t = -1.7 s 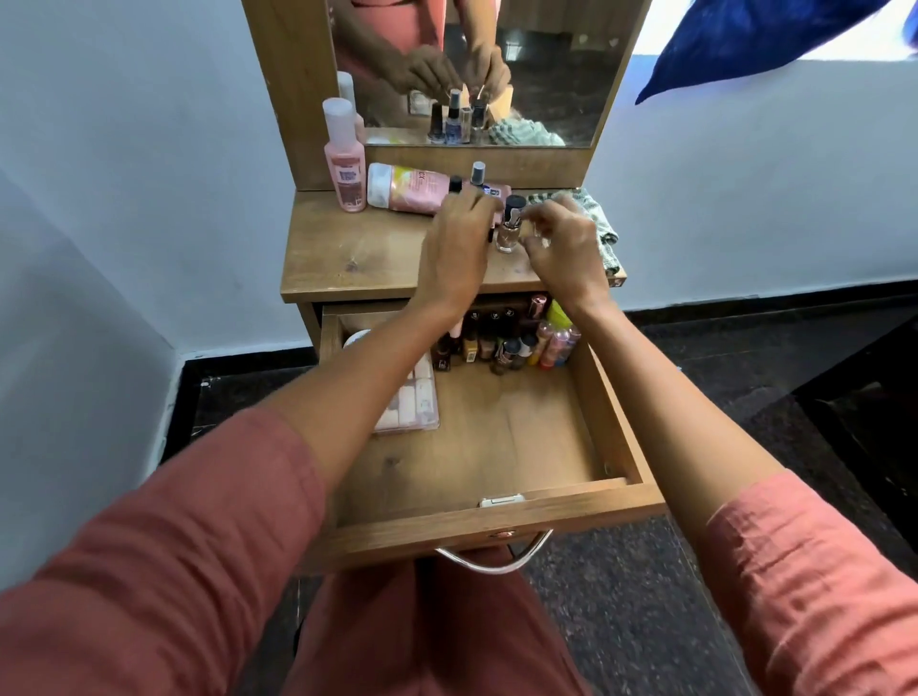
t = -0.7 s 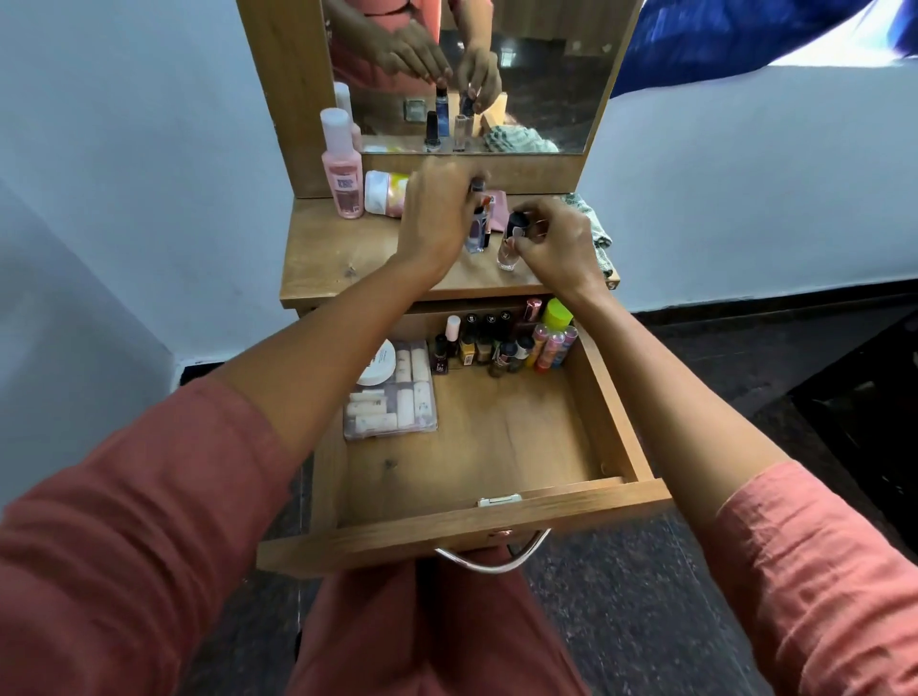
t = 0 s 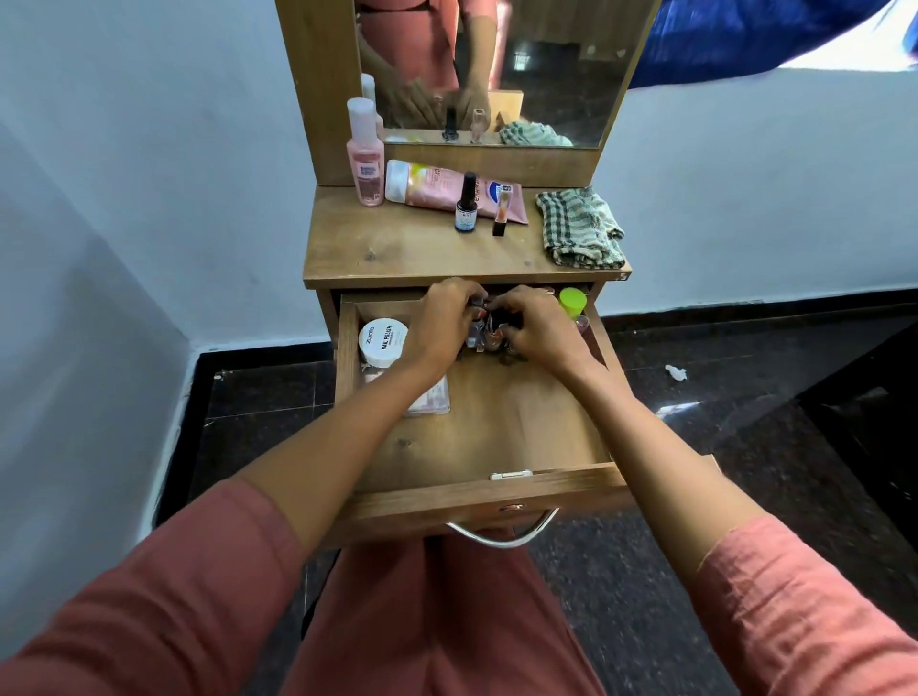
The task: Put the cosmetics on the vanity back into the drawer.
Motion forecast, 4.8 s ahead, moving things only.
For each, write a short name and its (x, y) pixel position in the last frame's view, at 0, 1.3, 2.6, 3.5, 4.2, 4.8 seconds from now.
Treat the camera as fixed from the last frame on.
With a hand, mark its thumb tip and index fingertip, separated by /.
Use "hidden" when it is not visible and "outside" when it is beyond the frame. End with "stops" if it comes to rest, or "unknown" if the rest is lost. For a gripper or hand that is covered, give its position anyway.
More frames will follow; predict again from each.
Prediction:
black nail polish with white label: (466, 204) (466, 204) (458, 302) (461, 356) (451, 348) (455, 344)
peach lip gloss tube: (502, 211) (502, 211) (494, 277) (470, 371) (456, 371) (456, 372)
left hand: (473, 307)/(483, 295) (469, 248)/(471, 246) (459, 267)/(468, 254) (457, 342)/(469, 335) (432, 340)/(452, 325) (423, 351)/(442, 341)
right hand: (509, 329)/(490, 306) (517, 249)/(508, 241) (499, 267)/(496, 245) (479, 365)/(466, 349) (468, 371)/(465, 355) (478, 346)/(458, 326)

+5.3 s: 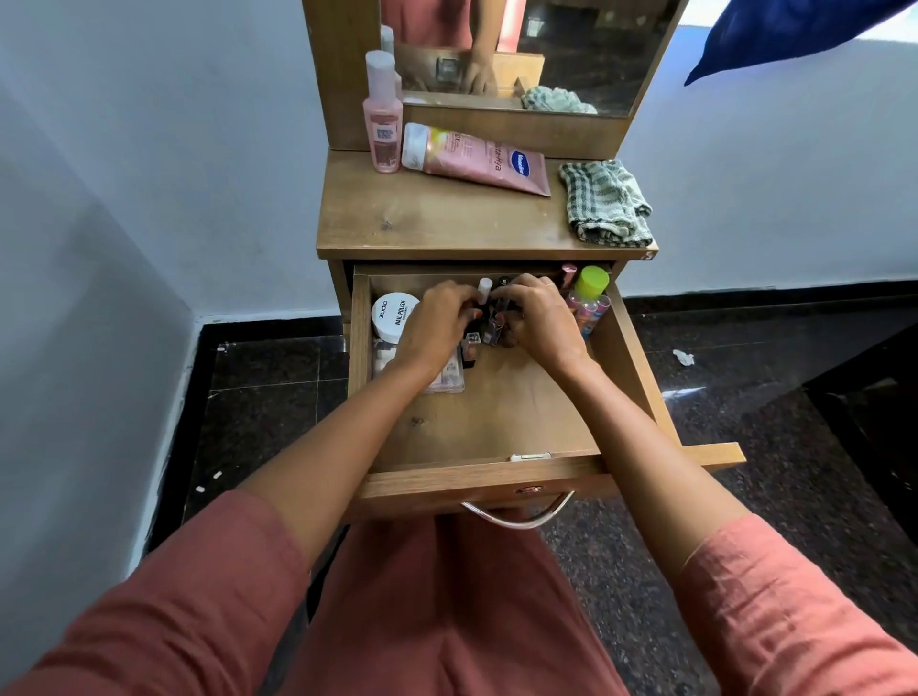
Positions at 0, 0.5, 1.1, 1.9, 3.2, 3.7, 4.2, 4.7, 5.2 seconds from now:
pink bottle with pale cap: (383, 113) (383, 113) (383, 113) (383, 113) (384, 122) (378, 145) (405, 261) (442, 333) (448, 345)
pink Vaseline lotion tube: (475, 159) (475, 159) (475, 159) (475, 159) (471, 161) (482, 206) (518, 329) (543, 410) (542, 426)
left hand: (474, 308)/(482, 296) (481, 318)/(483, 306) (479, 312)/(488, 310) (473, 275)/(480, 272) (404, 129)/(373, 112) (402, 161)/(366, 134) (432, 276)/(404, 247) (462, 343)/(436, 314) (467, 357)/(442, 326)
right hand: (513, 313)/(496, 287) (509, 309)/(496, 291) (512, 316)/(501, 283) (522, 291)/(511, 278) (462, 191)/(469, 143) (478, 243)/(478, 188) (516, 360)/(509, 296) (545, 438)/(533, 375) (536, 445)/(527, 392)

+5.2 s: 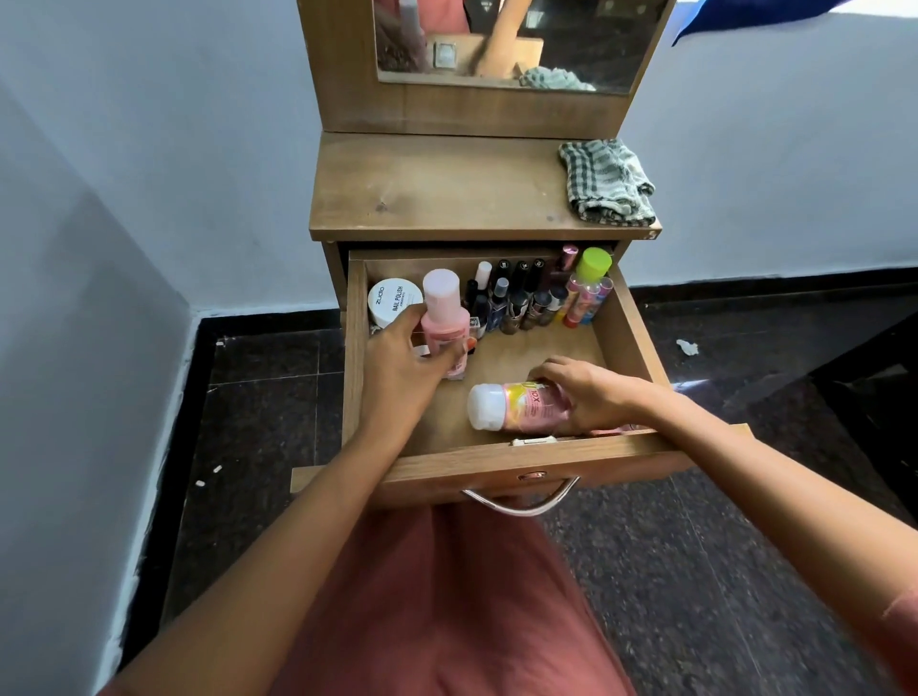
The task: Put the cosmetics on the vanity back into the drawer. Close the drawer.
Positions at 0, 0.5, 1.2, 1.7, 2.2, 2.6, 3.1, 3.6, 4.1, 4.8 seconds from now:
pink bottle with pale cap: (445, 324) (465, 321) (496, 353) (544, 347) (570, 367) (573, 368) (589, 400) stops
wooden drawer with metal handle: (499, 380) (499, 380) (499, 380) (499, 380) (499, 380) (499, 380) (499, 380) (499, 380) (499, 370) (497, 355)
left hand: (464, 338)/(439, 307) (487, 347)/(464, 314) (505, 384)/(498, 334) (505, 341)/(503, 331) (520, 362)/(519, 352) (525, 368)/(525, 355) (504, 359)/(504, 352) (522, 466)/(542, 441) (498, 555)/(508, 525) (489, 495)/(500, 489)
right hand: (537, 429)/(527, 377) (558, 428)/(523, 384) (514, 393)/(484, 343) (559, 375)/(538, 332) (582, 361)/(558, 346) (585, 361)/(564, 345) (572, 361)/(559, 338) (549, 428)/(544, 424) (528, 523)/(515, 500) (521, 492)/(514, 481)

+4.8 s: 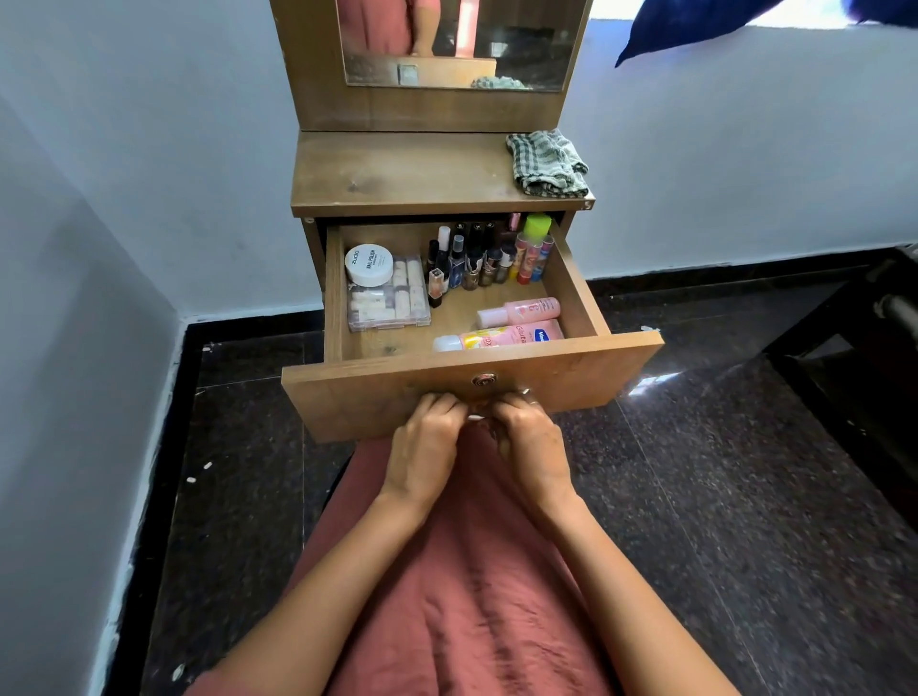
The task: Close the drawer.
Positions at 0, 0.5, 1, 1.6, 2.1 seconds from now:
wooden drawer with metal handle: (462, 316) (456, 274) (450, 247) (445, 251) (443, 252)
left hand: (456, 422)/(465, 418) (444, 365)/(452, 362) (438, 312)/(442, 310) (426, 274)/(432, 262) (424, 283)/(432, 250)
right hand: (484, 420)/(479, 413) (484, 364)/(474, 363) (465, 311)/(466, 319) (456, 268)/(456, 276) (456, 279)/(449, 263)

